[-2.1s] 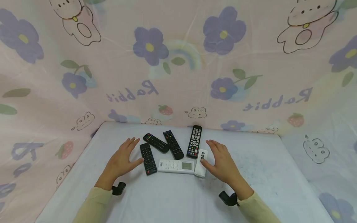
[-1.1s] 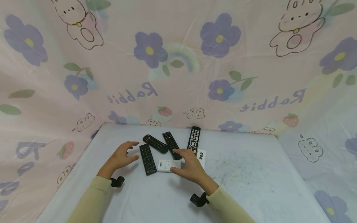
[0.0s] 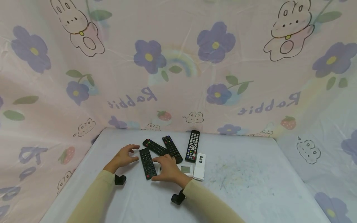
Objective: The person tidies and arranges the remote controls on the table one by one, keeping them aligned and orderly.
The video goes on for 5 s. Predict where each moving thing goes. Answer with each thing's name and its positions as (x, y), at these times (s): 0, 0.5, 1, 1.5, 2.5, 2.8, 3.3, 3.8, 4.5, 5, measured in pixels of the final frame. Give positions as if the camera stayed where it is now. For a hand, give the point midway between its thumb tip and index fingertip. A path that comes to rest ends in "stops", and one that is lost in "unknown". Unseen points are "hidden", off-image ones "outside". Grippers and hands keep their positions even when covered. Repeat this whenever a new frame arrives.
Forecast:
black rectangular remote control: (148, 164) (148, 164) (148, 164) (148, 164) (149, 163) (150, 162) (150, 163) (152, 162) (154, 160) (155, 160)
left hand: (140, 153) (140, 153) (141, 154) (142, 155) (143, 155) (143, 155) (143, 156) (145, 156) (143, 157) (142, 164)
right hand: (153, 170) (152, 173) (151, 174) (150, 173) (153, 171) (155, 169) (157, 170) (160, 169) (167, 166) (172, 159)

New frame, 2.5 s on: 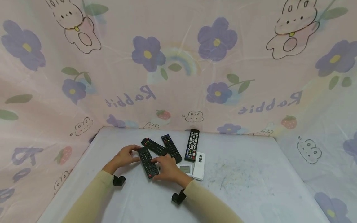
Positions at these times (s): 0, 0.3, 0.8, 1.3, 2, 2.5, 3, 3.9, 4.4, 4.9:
black rectangular remote control: (148, 163) (149, 162) (149, 163) (151, 162) (153, 160) (154, 160) (155, 161) (151, 169) (145, 172) (140, 173)
left hand: (141, 155) (142, 155) (141, 156) (143, 156) (141, 157) (140, 164) (141, 168) (144, 179) (140, 184) (135, 185)
right hand: (152, 171) (154, 169) (156, 170) (159, 169) (166, 166) (171, 159) (172, 155) (165, 157) (159, 159) (149, 160)

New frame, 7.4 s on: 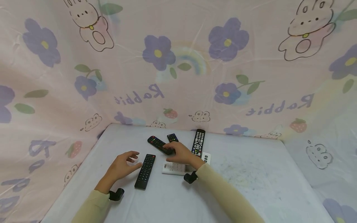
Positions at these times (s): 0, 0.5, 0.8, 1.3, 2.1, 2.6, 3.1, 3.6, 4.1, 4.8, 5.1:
black rounded remote control: (160, 145) (160, 145) (160, 145) (160, 145) (161, 145) (161, 145) (161, 147) (160, 151) (160, 157) (159, 167) (158, 170)
left hand: (141, 160) (144, 152) (147, 147) (149, 142) (151, 142) (152, 141) (153, 143) (155, 143) (157, 147) (160, 155) (159, 157)
right hand: (165, 154) (170, 152) (170, 151) (169, 151) (169, 151) (169, 151) (170, 154) (166, 159) (163, 166) (158, 178) (157, 181)

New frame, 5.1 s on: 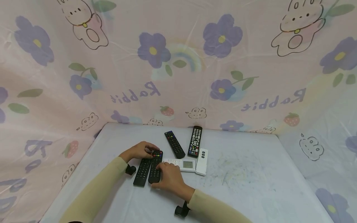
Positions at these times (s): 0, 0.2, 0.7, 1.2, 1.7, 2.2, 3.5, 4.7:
black rounded remote control: (156, 167) (156, 168) (156, 169) (155, 168) (152, 176) stops
left hand: (157, 154) (157, 155) (156, 156) (155, 156) (155, 154) (153, 151) (167, 163) (167, 165)
right hand: (155, 178) (154, 180) (153, 181) (152, 181) (153, 180) (159, 178) (189, 165) (190, 167)

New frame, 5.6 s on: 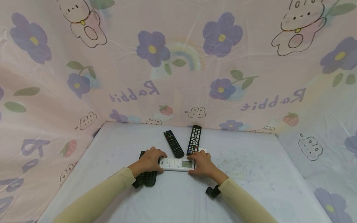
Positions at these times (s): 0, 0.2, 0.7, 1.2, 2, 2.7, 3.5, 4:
left hand: (167, 166) (167, 166) (166, 165) (166, 166) (166, 166) (165, 170) (167, 173) (168, 170)
right hand: (188, 167) (189, 167) (188, 165) (189, 165) (191, 162) (194, 161) (194, 161) (196, 158)

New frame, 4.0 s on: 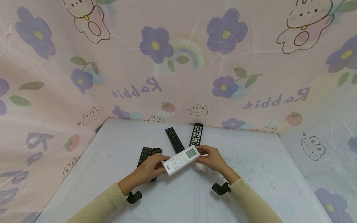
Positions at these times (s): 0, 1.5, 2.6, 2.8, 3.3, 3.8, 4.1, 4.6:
white remote with LCD screen: (181, 160) (181, 168) (178, 171) (177, 172) (175, 171) (171, 169) (169, 168) (167, 166)
left hand: (170, 166) (172, 176) (171, 183) (171, 183) (169, 184) (166, 183) (164, 181) (163, 176)
right hand: (197, 155) (191, 158) (186, 160) (186, 161) (183, 159) (177, 158) (175, 156) (171, 154)

